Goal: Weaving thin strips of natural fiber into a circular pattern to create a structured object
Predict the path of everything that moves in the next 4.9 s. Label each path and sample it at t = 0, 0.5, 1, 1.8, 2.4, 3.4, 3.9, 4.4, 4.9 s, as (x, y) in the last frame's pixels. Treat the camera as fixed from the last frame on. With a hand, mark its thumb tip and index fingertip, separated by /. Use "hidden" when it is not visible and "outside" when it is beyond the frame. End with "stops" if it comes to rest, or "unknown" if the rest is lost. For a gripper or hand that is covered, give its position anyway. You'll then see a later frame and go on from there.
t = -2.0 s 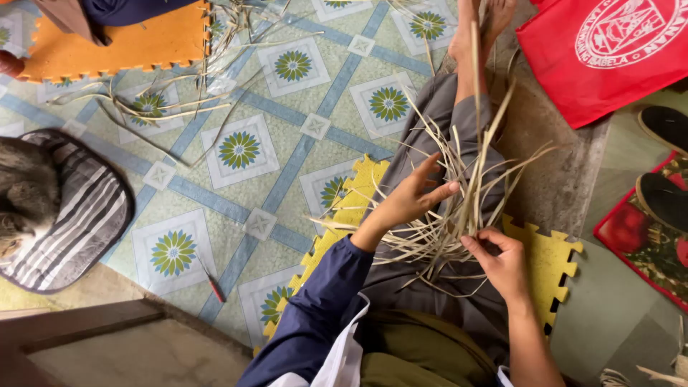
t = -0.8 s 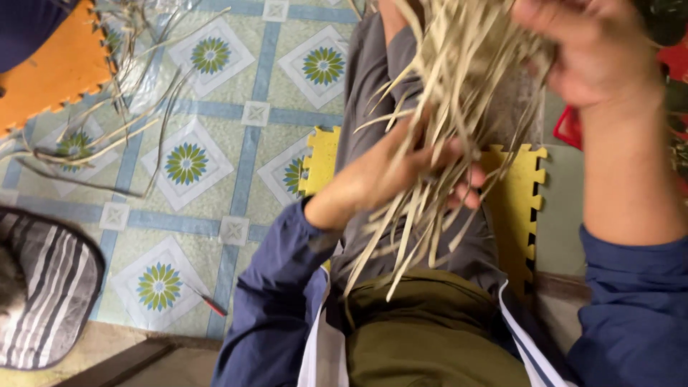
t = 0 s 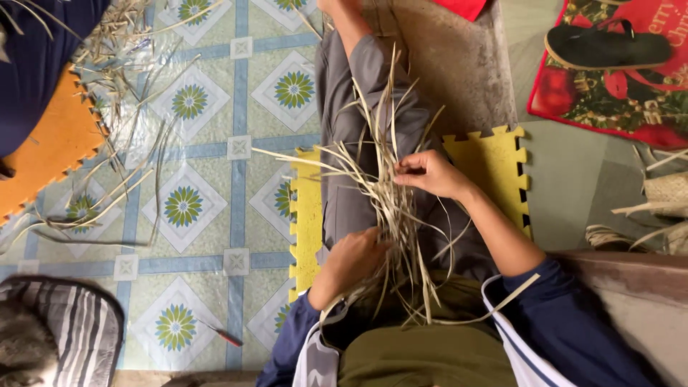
partly woven straw-colored fiber piece: (391, 193) (392, 185) (386, 190) (391, 197) (385, 202) (393, 206) (369, 183) (365, 141) (331, 87)
left hand: (395, 252)/(381, 248) (349, 183)/(355, 178) (371, 188)/(377, 189) (382, 198)/(382, 204) (376, 207)/(376, 215) (388, 217)/(386, 226) (368, 197)/(365, 200) (355, 147)/(355, 161) (328, 88)/(329, 103)
right hand: (393, 183)/(393, 177) (406, 167)/(400, 157) (392, 178)/(384, 163) (402, 191)/(400, 183) (395, 208)/(390, 183) (410, 206)/(407, 197) unknown

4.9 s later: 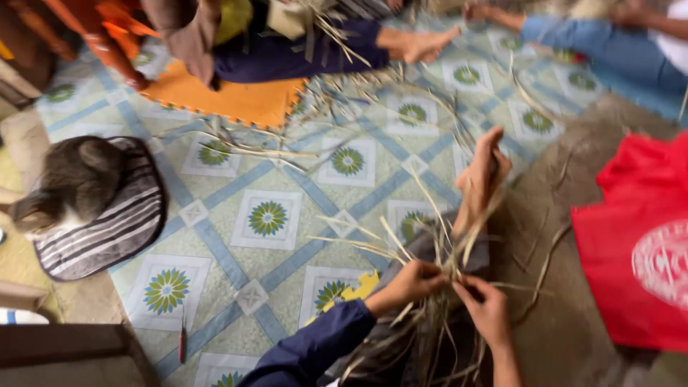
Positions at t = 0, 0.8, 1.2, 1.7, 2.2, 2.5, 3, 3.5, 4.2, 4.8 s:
partly woven straw-colored fiber piece: (449, 275) (438, 285) (443, 298) (443, 298) (443, 298) (443, 298) (444, 295) (439, 285) stops
left hand: (447, 279)/(437, 288) (441, 276)/(438, 267) outside outside outside (415, 342)/(412, 345) (427, 291)/(426, 291) (433, 285)/(437, 280) (430, 284)/(434, 279) (435, 284)/(433, 273)
right hand: (456, 286)/(458, 279) (445, 288)/(452, 273) (473, 284)/(487, 269) (519, 318)/(532, 307) (496, 314)/(503, 303) (487, 323)/(492, 311) (463, 318)/(468, 308) (440, 281)/(442, 277) (437, 283)/(436, 281) (430, 283)/(436, 279)

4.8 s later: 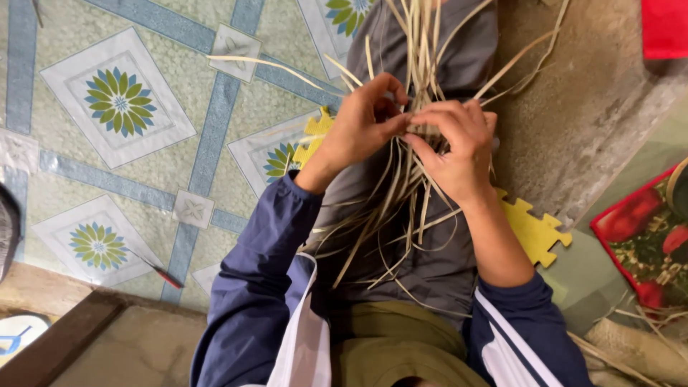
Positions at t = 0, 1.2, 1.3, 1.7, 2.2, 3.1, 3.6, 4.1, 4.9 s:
partly woven straw-colored fiber piece: (417, 124) (437, 143) (437, 141) (429, 141) (426, 130) (429, 136) (425, 146) (424, 134) (419, 132)
left hand: (412, 124)/(406, 106) (460, 153)/(421, 154) (457, 153)/(420, 152) (452, 153)/(434, 146) (444, 140)/(432, 133) (456, 139)/(444, 120) (424, 116)/(415, 80) (415, 137)/(408, 132) (397, 143)/(398, 135)
right hand: (405, 133)/(413, 125) (445, 155)/(449, 152) (447, 159)/(450, 153) (433, 149)/(440, 144) (434, 144)/(440, 133) (419, 152)/(434, 136) (418, 153)/(431, 148) (419, 145)/(434, 142) (402, 143)/(426, 143)

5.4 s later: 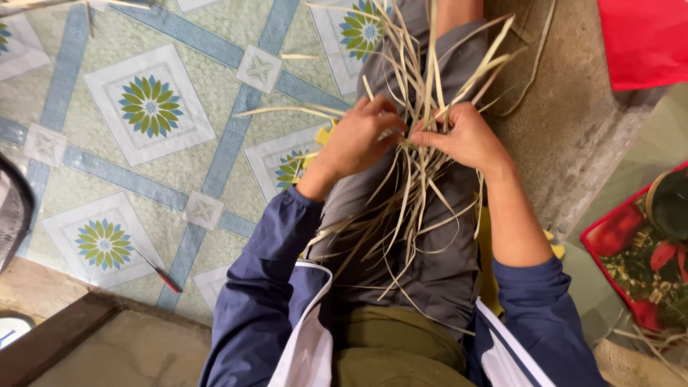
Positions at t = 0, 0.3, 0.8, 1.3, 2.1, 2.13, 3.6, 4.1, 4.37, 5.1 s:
partly woven straw-colored fiber piece: (419, 135) (420, 138) (420, 130) (419, 133) (440, 143) (441, 147) (441, 131) (438, 142) stops
left hand: (398, 143)/(401, 135) (404, 147)/(401, 139) (406, 144)/(397, 137) (413, 150)/(408, 143) (422, 153)/(420, 133) (423, 154)/(420, 134) (391, 135)/(389, 145) (428, 160)/(423, 165) (426, 164)/(425, 169) (425, 166)/(427, 162)
right hand: (406, 140)/(412, 133) (405, 143)/(409, 133) (402, 138)/(404, 133) (402, 132)/(409, 126) (422, 154)/(426, 141) (424, 158)/(428, 144) (485, 183)/(485, 179) (447, 171)/(445, 164) (433, 170)/(431, 168) (422, 165)/(420, 167)

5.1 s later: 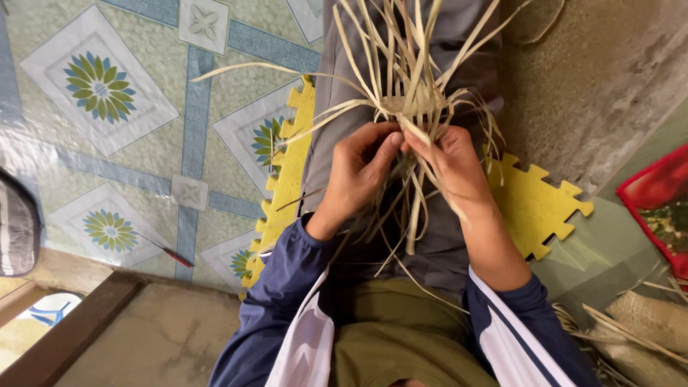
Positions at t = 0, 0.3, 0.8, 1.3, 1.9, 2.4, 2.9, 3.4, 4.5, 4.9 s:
partly woven straw-colored fiber piece: (413, 105) (415, 103) (431, 103) (425, 111) (419, 112) (406, 94) (400, 76) (399, 110) (418, 101) (408, 112)
left hand: (398, 135)/(402, 126) (405, 127)/(413, 130) (409, 85)/(398, 96) (405, 119)/(404, 120) (438, 119)/(445, 133) (408, 105)/(432, 99) (405, 82)/(424, 86) (420, 157)/(423, 153) (389, 107)/(386, 99) (388, 119)/(385, 128)
right hand: (399, 129)/(398, 131) (397, 145)/(400, 147) (415, 127)/(425, 162) (419, 118)/(427, 140) (385, 186)/(397, 191) (379, 298)/(355, 251) (427, 304)/(425, 288) (419, 105)/(403, 135) (397, 116)/(388, 120) (380, 141)/(379, 135)

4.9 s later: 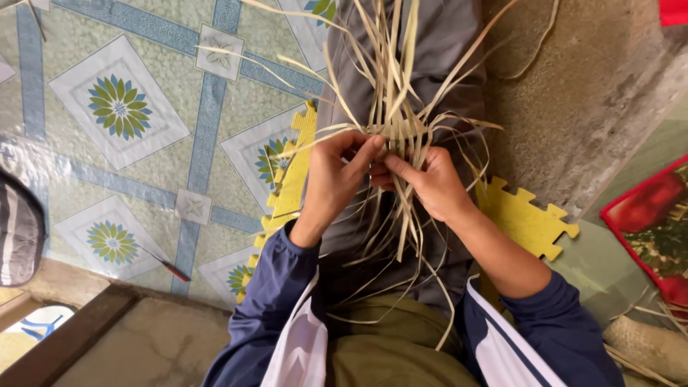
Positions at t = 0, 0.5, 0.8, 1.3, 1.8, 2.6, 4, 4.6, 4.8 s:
partly woven straw-colored fiber piece: (402, 133) (391, 131) (391, 131) (410, 114) (412, 115) (405, 121) (410, 122) stops
left hand: (385, 139)/(381, 147) (406, 152)/(393, 171) (410, 153)/(398, 164) (409, 142)/(397, 144) (405, 130)/(398, 143) (403, 148)/(397, 157) (389, 128)/(384, 119) (397, 124)/(383, 114) (400, 122)/(383, 108)
right hand: (377, 159)/(376, 154) (372, 180)/(370, 193) (416, 165)/(413, 157) (419, 127)/(423, 138) (414, 126)/(420, 135) (415, 140)/(415, 141) (397, 145)/(408, 138) (396, 145)/(405, 137) (391, 146)/(399, 136)

